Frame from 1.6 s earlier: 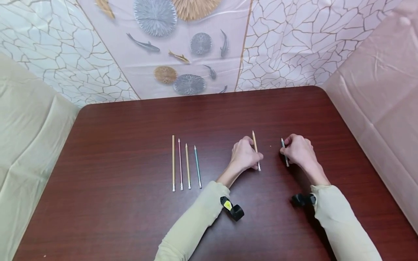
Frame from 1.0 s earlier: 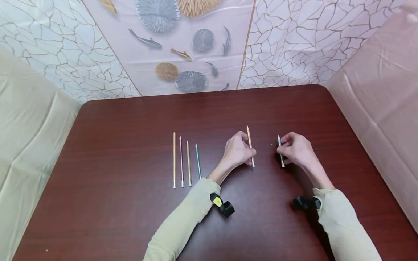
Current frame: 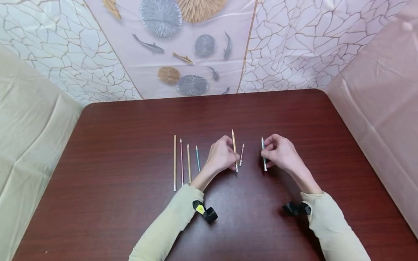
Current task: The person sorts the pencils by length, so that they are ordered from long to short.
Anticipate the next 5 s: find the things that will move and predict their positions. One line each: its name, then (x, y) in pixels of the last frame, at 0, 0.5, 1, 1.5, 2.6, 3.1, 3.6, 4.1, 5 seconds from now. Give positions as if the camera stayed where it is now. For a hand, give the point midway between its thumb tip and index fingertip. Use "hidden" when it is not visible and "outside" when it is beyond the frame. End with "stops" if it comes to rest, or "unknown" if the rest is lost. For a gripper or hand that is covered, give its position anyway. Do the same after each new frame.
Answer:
yellow pencil: (234, 151) (233, 153) (230, 155) (226, 157) (214, 160) (211, 162) (209, 163) stops
short teal pencil: (264, 154) (261, 154) (254, 156) (247, 158) (237, 161) (234, 161) (233, 162) (230, 163) (229, 163)
left hand: (239, 151) (237, 153) (234, 155) (231, 156) (218, 159) (215, 161) (213, 164) stops
right hand: (268, 149) (266, 150) (258, 152) (251, 153) (242, 156) (239, 156) (237, 157) (235, 158) (233, 159)

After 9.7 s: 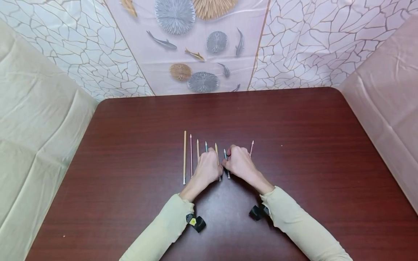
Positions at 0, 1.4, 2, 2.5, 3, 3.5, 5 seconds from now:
left hand: (221, 162) (222, 162) (219, 155) (202, 152) (194, 154) stops
right hand: (231, 158) (231, 158) (243, 153) (259, 151) (260, 149) (258, 148) (255, 150)

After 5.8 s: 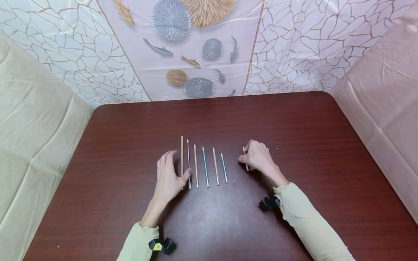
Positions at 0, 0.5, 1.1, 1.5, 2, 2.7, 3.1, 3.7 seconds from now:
very short pink pencil: (246, 159) (242, 160) (237, 163) (235, 165) (234, 165) stops
right hand: (249, 157) (245, 157) (241, 159) (239, 161) (238, 161) (236, 162) stops

